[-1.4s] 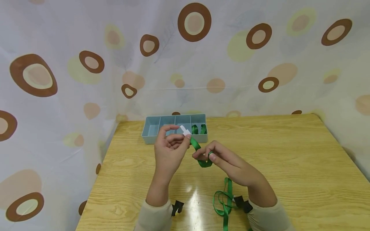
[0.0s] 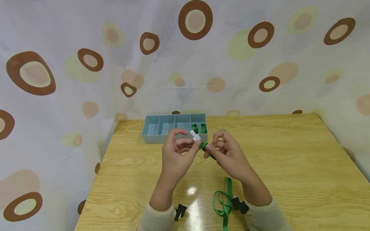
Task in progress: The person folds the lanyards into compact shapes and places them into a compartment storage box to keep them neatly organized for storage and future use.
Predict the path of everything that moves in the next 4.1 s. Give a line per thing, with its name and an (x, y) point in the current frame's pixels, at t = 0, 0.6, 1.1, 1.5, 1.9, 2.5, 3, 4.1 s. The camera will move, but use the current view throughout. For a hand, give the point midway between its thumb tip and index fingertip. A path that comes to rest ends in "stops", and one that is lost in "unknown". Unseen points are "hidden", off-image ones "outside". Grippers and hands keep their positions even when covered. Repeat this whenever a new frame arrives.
green lanyard with white clip: (203, 146) (204, 144) (204, 147) (203, 145) (197, 140) stops
left hand: (199, 138) (202, 138) (205, 141) (197, 139) (187, 134) (186, 135) (183, 134) (188, 135)

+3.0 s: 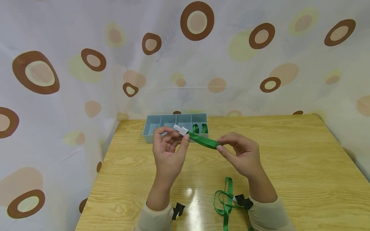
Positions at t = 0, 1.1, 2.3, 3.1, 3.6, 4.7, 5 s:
green lanyard with white clip: (198, 139) (199, 140) (202, 144) (207, 147) (210, 149) (211, 150) (204, 149)
left hand: (185, 134) (189, 134) (196, 139) (201, 142) (203, 146) (211, 145) (204, 140)
right hand: (221, 144) (215, 144) (214, 147) (215, 146) (214, 151) (210, 149) (206, 149)

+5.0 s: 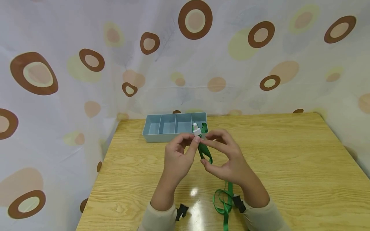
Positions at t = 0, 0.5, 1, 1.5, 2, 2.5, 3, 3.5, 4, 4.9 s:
green lanyard with white clip: (203, 148) (193, 139) (189, 137) (187, 137) (188, 137) (187, 137) (185, 137) (185, 138) (186, 140) (203, 149)
left hand: (203, 139) (191, 131) (186, 129) (184, 128) (184, 129) (184, 130) (181, 128) (181, 128) (185, 131) (205, 145)
right hand: (204, 148) (204, 146) (205, 148) (201, 155) (205, 150) (203, 152) (202, 151) (199, 154) (198, 161) (211, 140)

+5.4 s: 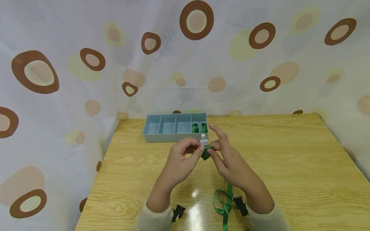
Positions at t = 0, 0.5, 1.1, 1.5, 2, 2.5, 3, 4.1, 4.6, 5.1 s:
green lanyard with white clip: (206, 150) (207, 152) (205, 148) (205, 147) (202, 152) (188, 145) (178, 139) (183, 129) (185, 132) (186, 133)
left hand: (207, 148) (210, 151) (208, 147) (207, 145) (205, 149) (191, 142) (183, 135) (188, 125) (189, 128) (190, 130)
right hand: (213, 139) (209, 140) (211, 146) (211, 146) (206, 150) (207, 156) (227, 140) (223, 143) (210, 135) (208, 134)

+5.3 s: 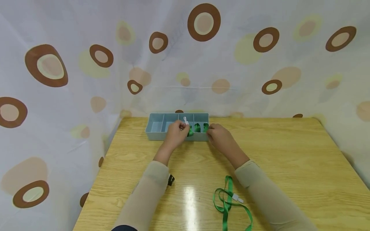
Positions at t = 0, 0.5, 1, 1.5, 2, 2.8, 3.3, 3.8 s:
green lanyard with white clip: (228, 203) (228, 203) (228, 203) (228, 203) (228, 203) (227, 209) (228, 209) (223, 193)
left hand: (193, 127) (188, 125) (193, 126) (209, 143) (234, 177) (232, 196) (227, 196) (230, 168)
right hand: (210, 134) (211, 134) (210, 134) (216, 132) (233, 133) (237, 138) (236, 139) (234, 138)

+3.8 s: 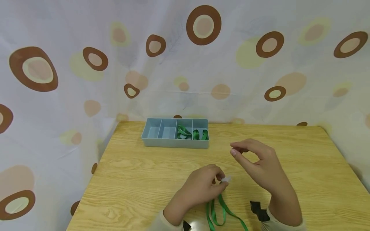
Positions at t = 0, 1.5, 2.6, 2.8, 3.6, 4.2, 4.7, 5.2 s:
green lanyard with white clip: (221, 207) (217, 186) (212, 185) (211, 186) (213, 184) (210, 182) stops
left hand: (229, 179) (211, 153) (207, 154) (206, 153) (206, 153) stops
right hand: (233, 148) (212, 155) (211, 153) (210, 154) (211, 150) (209, 153) (206, 156) (204, 157)

